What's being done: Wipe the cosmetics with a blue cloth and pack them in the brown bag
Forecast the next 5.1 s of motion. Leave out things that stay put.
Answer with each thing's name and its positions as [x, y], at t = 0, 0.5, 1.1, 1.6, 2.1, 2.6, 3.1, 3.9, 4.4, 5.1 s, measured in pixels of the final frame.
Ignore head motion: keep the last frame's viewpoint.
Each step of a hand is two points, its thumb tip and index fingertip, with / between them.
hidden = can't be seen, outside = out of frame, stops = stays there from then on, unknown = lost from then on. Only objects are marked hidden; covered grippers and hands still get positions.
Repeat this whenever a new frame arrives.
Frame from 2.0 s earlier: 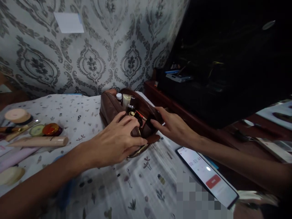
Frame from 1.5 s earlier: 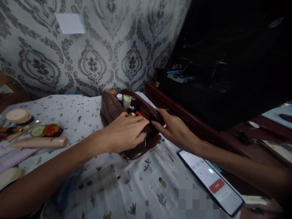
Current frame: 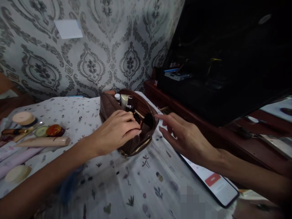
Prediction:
blue cloth: [69, 185] [69, 185] [69, 185] [69, 185] [69, 185] [69, 185] [69, 185] [69, 185] [67, 174] [43, 131]
left hand: [141, 130]/[140, 132] [126, 139]/[139, 136] [124, 139]/[139, 134] [138, 126]/[136, 126] [124, 128]/[132, 123] [147, 144]/[139, 143] [136, 141]/[129, 149] [112, 130]/[119, 116] [75, 172]/[78, 159] [58, 128]/[55, 125]
right hand: [161, 128]/[153, 117] [156, 137]/[144, 137] [158, 146]/[143, 137] [128, 192]/[122, 192] outside [64, 218]/[57, 212] unknown

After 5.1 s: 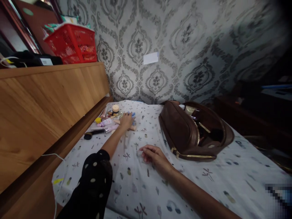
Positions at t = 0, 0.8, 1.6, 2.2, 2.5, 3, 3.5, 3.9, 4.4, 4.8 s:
blue cloth: [133, 117] [148, 124] [137, 125] [129, 126] [148, 145] [145, 148] [141, 149] [142, 149] [144, 148] [145, 150]
gold and black cosmetic tube: [113, 114] [113, 114] [122, 118] [132, 122] [151, 139] [149, 147] [149, 146] [149, 145] [149, 146] [148, 147]
left hand: [134, 118]/[131, 116] [148, 130]/[150, 125] [115, 115]/[117, 112] [134, 120]/[133, 121] [153, 136]/[151, 133] [149, 138]/[150, 139] [145, 135]/[142, 141] [144, 135]/[145, 139] [143, 134]/[147, 138] [144, 136]/[143, 141]
right hand: [141, 149]/[140, 151] [152, 144]/[151, 142] [152, 147]/[149, 145] [151, 146]/[149, 142] [150, 145]/[149, 138] [147, 149]/[146, 143] [149, 151]/[147, 144] [150, 150]/[150, 143] [153, 144]/[149, 146] [149, 153]/[149, 147]

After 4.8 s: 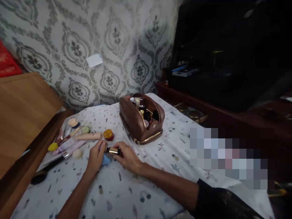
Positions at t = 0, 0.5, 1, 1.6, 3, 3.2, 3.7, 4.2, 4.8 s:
blue cloth: [105, 159] [108, 152] [110, 150] [111, 153] [135, 148] [147, 157] hidden hidden [135, 139]
gold and black cosmetic tube: [113, 151] [114, 148] [116, 148] [114, 147] [152, 126] [166, 114] [155, 114] [155, 118] [152, 111]
left hand: [105, 143]/[108, 147] [107, 134]/[109, 137] [112, 131]/[112, 135] [116, 130]/[114, 134] [141, 125]/[144, 125] [156, 134]/[155, 131] [155, 144]/[156, 135] [147, 145]/[151, 134] [140, 144]/[149, 132]
right hand: [115, 156]/[113, 150] [114, 141]/[112, 152] [119, 139]/[113, 151] [112, 155]/[112, 150] [154, 123]/[152, 122] [167, 115]/[165, 110] [156, 119]/[153, 115] [156, 122]/[154, 121] [153, 113]/[152, 111]

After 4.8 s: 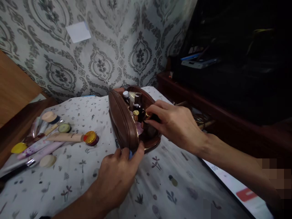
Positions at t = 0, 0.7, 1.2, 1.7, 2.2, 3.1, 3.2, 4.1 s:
brown makeup bag: [134, 120] [132, 120] [132, 121] [132, 121] [136, 119] [134, 124] [136, 122] [136, 129]
blue cloth: [120, 152] [124, 150] [123, 149] [122, 148] [120, 151] [120, 120] [122, 117] [110, 102]
gold and black cosmetic tube: [148, 115] [143, 116] [143, 117] [142, 119] [142, 121] [136, 113] [138, 111] [139, 87]
left hand: [127, 159]/[140, 143] [128, 160]/[141, 143] [130, 159]/[141, 143] [127, 156]/[139, 141] [125, 154]/[137, 141] [131, 108]/[136, 105] [132, 113]/[136, 109] [131, 87]/[127, 90]
right hand: [149, 118]/[148, 115] [148, 115]/[146, 119] [142, 113]/[140, 115] [144, 116]/[143, 118] [144, 153]/[135, 138] [136, 155]/[135, 140] [137, 155]/[136, 143] [142, 94]/[137, 87]

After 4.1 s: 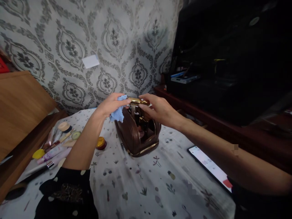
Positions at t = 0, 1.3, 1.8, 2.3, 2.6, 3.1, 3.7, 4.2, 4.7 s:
blue cloth: [118, 111] [123, 128] [123, 129] [122, 130] [122, 130] [121, 131] [118, 128] [118, 129] [116, 147]
gold and black cosmetic tube: [138, 101] [134, 114] [134, 114] hidden hidden hidden [138, 115] stops
left hand: [132, 101]/[130, 103] [134, 118]/[129, 122] [134, 118]/[130, 122] [133, 118]/[130, 122] [133, 118]/[130, 123] [132, 119]/[132, 121] [120, 122]/[126, 118] [122, 121]/[129, 117] [119, 141]/[120, 129]
right hand: [140, 105]/[137, 101] [137, 114]/[135, 113] [137, 114]/[136, 114] [135, 121]/[135, 121] [135, 121]/[133, 120] [136, 122]/[136, 120] [135, 158]/[132, 150] [135, 161]/[135, 165] [127, 162]/[128, 167]

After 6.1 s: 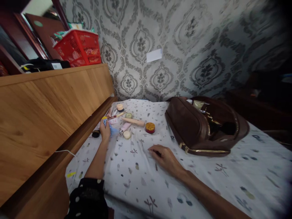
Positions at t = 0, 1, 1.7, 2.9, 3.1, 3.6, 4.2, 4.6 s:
blue cloth: [109, 127] [115, 125] [153, 145] [150, 144] [153, 147] [157, 147] [152, 144] [154, 145]
pink-red lip gloss tube: [112, 117] hidden [151, 138] [155, 141] [159, 137] [163, 139] [165, 137] [164, 140]
left hand: [106, 120]/[108, 120] [116, 120]/[116, 118] [156, 129]/[153, 132] [151, 127]/[152, 132] [151, 129]/[152, 130] [160, 136]/[158, 136] [153, 131]/[153, 132] [159, 135]/[157, 135]
right hand: [152, 150]/[148, 152] [153, 154]/[148, 154] [159, 145]/[154, 140] [155, 150]/[158, 148] [158, 145]/[163, 146] [163, 141]/[161, 141] [167, 138]/[166, 138] [167, 137]/[166, 137]

